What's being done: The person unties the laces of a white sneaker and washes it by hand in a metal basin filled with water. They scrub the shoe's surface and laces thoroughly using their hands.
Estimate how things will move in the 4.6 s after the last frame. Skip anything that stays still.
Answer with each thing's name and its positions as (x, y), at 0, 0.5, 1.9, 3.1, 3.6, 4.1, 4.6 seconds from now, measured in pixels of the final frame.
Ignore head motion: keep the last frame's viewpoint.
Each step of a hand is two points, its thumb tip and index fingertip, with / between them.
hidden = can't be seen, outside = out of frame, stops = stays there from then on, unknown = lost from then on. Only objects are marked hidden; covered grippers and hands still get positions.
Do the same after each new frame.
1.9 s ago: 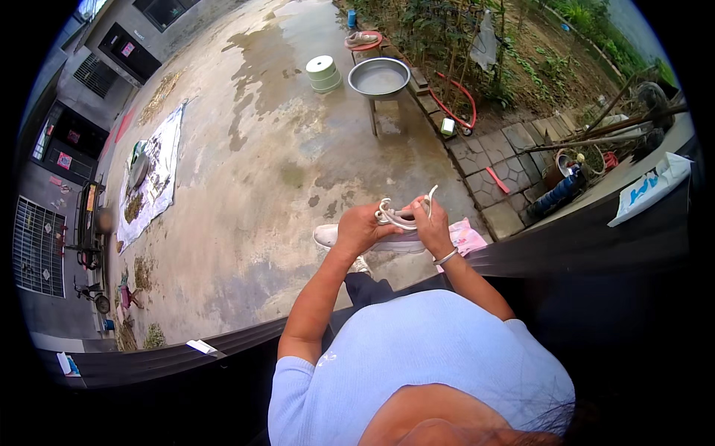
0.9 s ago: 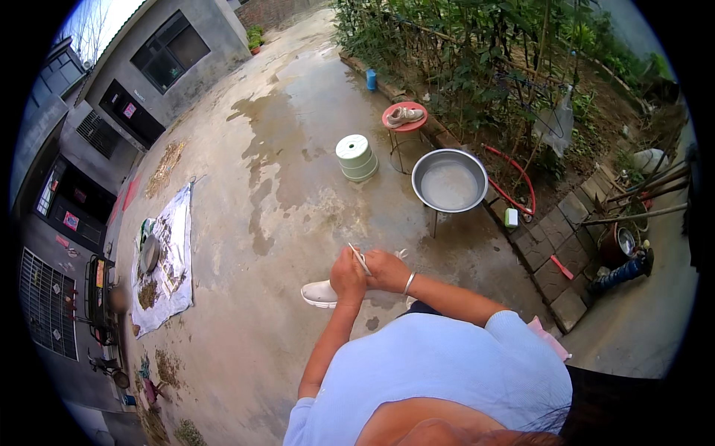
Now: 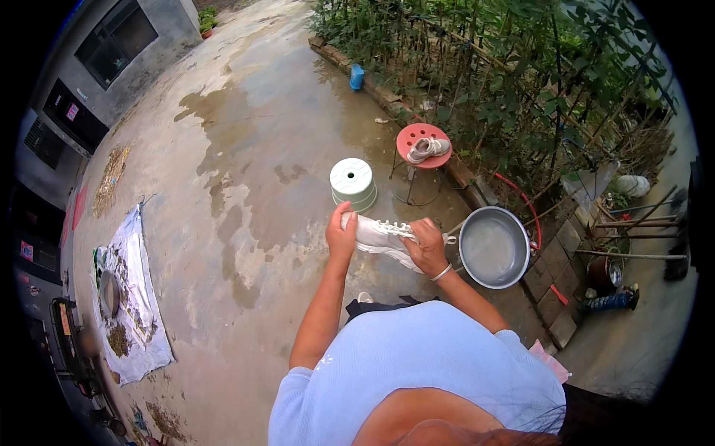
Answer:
white lace-up sneaker: (382, 237) (364, 168) (395, 188) (381, 195) (373, 197) stops
left hand: (352, 213)/(350, 205) (364, 174)/(365, 166) (377, 167)/(398, 170) (378, 171)/(389, 177) (370, 170)/(385, 177) (372, 164)/(386, 170) (372, 168)/(381, 171)
right hand: (405, 239)/(409, 229) (384, 179)/(388, 181) (392, 137)/(388, 133) (397, 134)/(389, 146) (391, 164)/(387, 141) (391, 164)/(394, 146) (385, 146)/(394, 151)

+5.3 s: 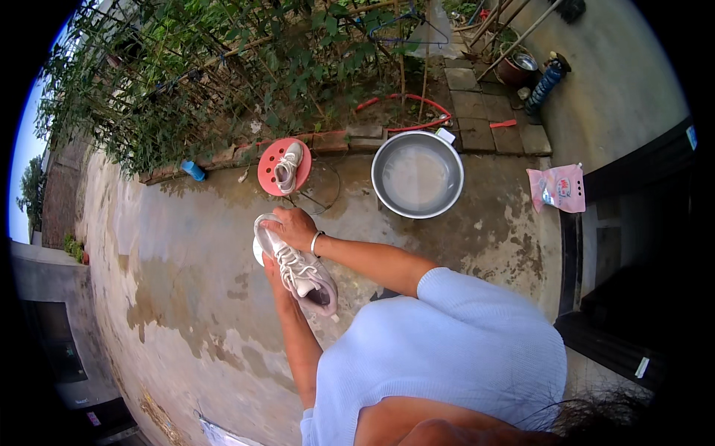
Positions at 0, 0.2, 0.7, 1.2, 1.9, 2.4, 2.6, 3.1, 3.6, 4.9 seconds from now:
white lace-up sneaker: (295, 266) (299, 246) (285, 234) (268, 242) (280, 232) (310, 197) (310, 186) (304, 176) (300, 182) (304, 173)
left hand: (280, 250)/(277, 239) (279, 256)/(283, 242) (291, 258)/(285, 245) (275, 268)/(269, 259) (280, 267)/(273, 267) (305, 239)/(295, 239) (309, 227)/(301, 226) (276, 210)/(293, 200) (273, 207)/(284, 197) (288, 195)/(295, 180)
right hand: (264, 223)/(281, 221) (288, 197)/(294, 195) (294, 223)/(293, 191) (308, 270)/(302, 247) (304, 241)/(297, 227) (319, 204)/(321, 200) (314, 209)/(318, 204) (311, 220)/(319, 205) (290, 231)/(294, 230) (304, 207)/(307, 199)

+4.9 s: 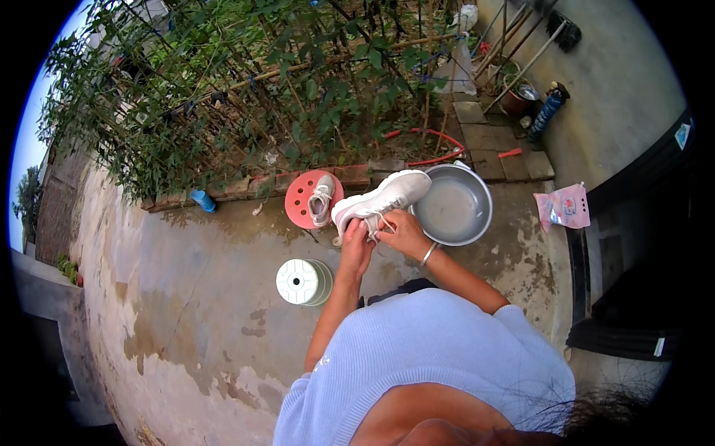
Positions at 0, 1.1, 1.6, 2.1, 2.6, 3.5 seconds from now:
white lace-up sneaker: (380, 201) (395, 217) (399, 221) (400, 205) stops
left hand: (363, 222)/(367, 208) (391, 232)/(394, 225) (380, 224)/(385, 220) (380, 222)/(387, 215) (380, 226)/(383, 216) (384, 230)/(381, 217)
right hand: (381, 233)/(382, 226) (398, 214)/(393, 220) (404, 216)/(395, 214) (390, 245)/(397, 238) (405, 222)/(402, 241) (406, 230)/(410, 232)

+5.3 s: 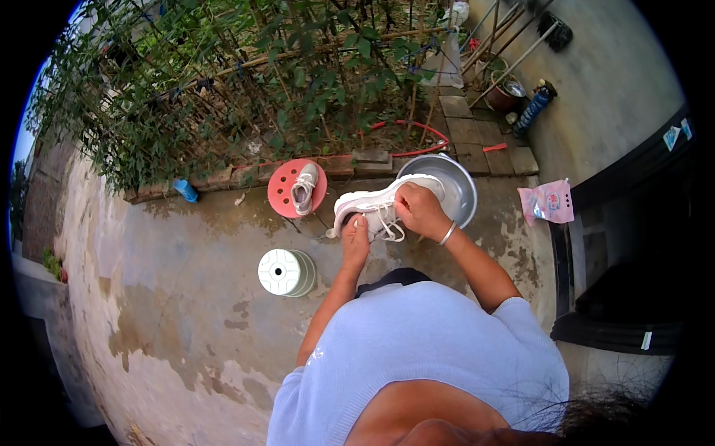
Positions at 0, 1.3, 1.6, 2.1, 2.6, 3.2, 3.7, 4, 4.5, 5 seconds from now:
white lace-up sneaker: (384, 203) (384, 198) (380, 197) (375, 196) (374, 196) (377, 204) (382, 209) (382, 203) (390, 195) (373, 183)
left hand: (362, 216)/(372, 212) (340, 217)/(362, 205) (367, 225)/(367, 210) (368, 226)/(365, 211) (379, 226)/(378, 214) (375, 226)/(379, 218) (370, 225)/(378, 218) (362, 221)/(376, 213) (356, 216)/(386, 206) (339, 212)/(371, 193)
right hand: (397, 203)/(401, 203) (388, 212)/(391, 210) (389, 214)/(392, 212) (394, 214)/(398, 216) (388, 207)/(390, 201) (398, 203)/(400, 200) (400, 206)/(401, 203) (399, 215)/(399, 211) (386, 225)/(387, 204) (354, 228)/(353, 198)

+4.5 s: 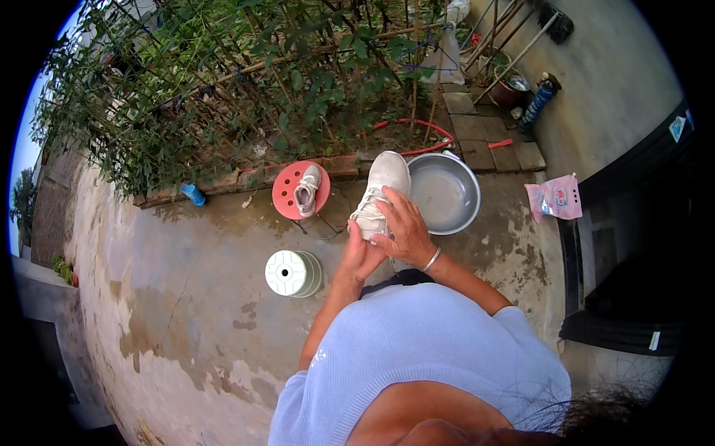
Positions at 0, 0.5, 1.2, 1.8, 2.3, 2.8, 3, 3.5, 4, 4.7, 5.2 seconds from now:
white lace-up sneaker: (381, 196) (363, 186) (327, 178) (366, 197) (358, 194) (281, 212) (282, 200) (281, 185) stops
white lace-up sneaker: (307, 190) (307, 190) (307, 190) (307, 190) (307, 190) (307, 190) (308, 188) (310, 182) (300, 138) (329, 138) (313, 148)
left hand: (349, 218)/(381, 206) (333, 214)/(365, 194) (297, 204)/(323, 178) (344, 227)/(370, 204) (328, 222)/(354, 210) (264, 217)/(275, 217) (265, 204)/(275, 205) (279, 192)/(285, 194) (285, 150)/(296, 145) (320, 152)/(323, 143) (308, 159)/(308, 148)
right hand: (379, 226)/(379, 205) (347, 230)/(346, 200) (363, 235)/(367, 213) (354, 239)/(348, 217) (344, 236)/(335, 211) (327, 197)/(334, 191) (312, 199)/(323, 192) (318, 189)/(321, 183) (301, 162)/(306, 148) (339, 147)/(343, 149) (334, 149)/(330, 151)

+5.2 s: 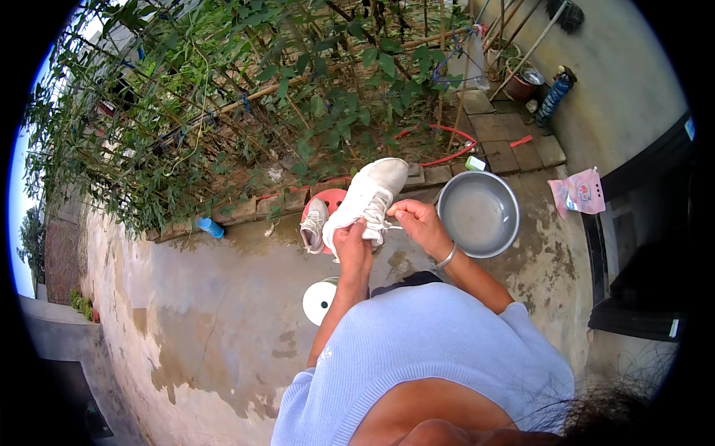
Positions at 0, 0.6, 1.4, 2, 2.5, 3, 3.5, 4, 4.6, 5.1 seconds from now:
white lace-up sneaker: (366, 204) (352, 207) (384, 215) (368, 213) (382, 210) (382, 215) (383, 218) (379, 221) (380, 216) (384, 210)
left hand: (363, 218)/(359, 202) (338, 219)/(343, 205) (343, 236)/(370, 216) (322, 245)/(355, 210) (383, 251)/(366, 222) (380, 249)/(369, 228) (383, 248)/(378, 231) (385, 250)/(387, 237) (366, 232)/(369, 220) (362, 234)/(370, 220)
right hand: (398, 210)/(392, 211) (397, 232)/(395, 213) (403, 241)/(409, 234) (403, 280)/(399, 270) (392, 248)/(396, 244) (392, 250)/(401, 251) (399, 246)/(406, 243) (389, 241)/(395, 237) (396, 246)/(401, 247) (391, 240)/(394, 239)

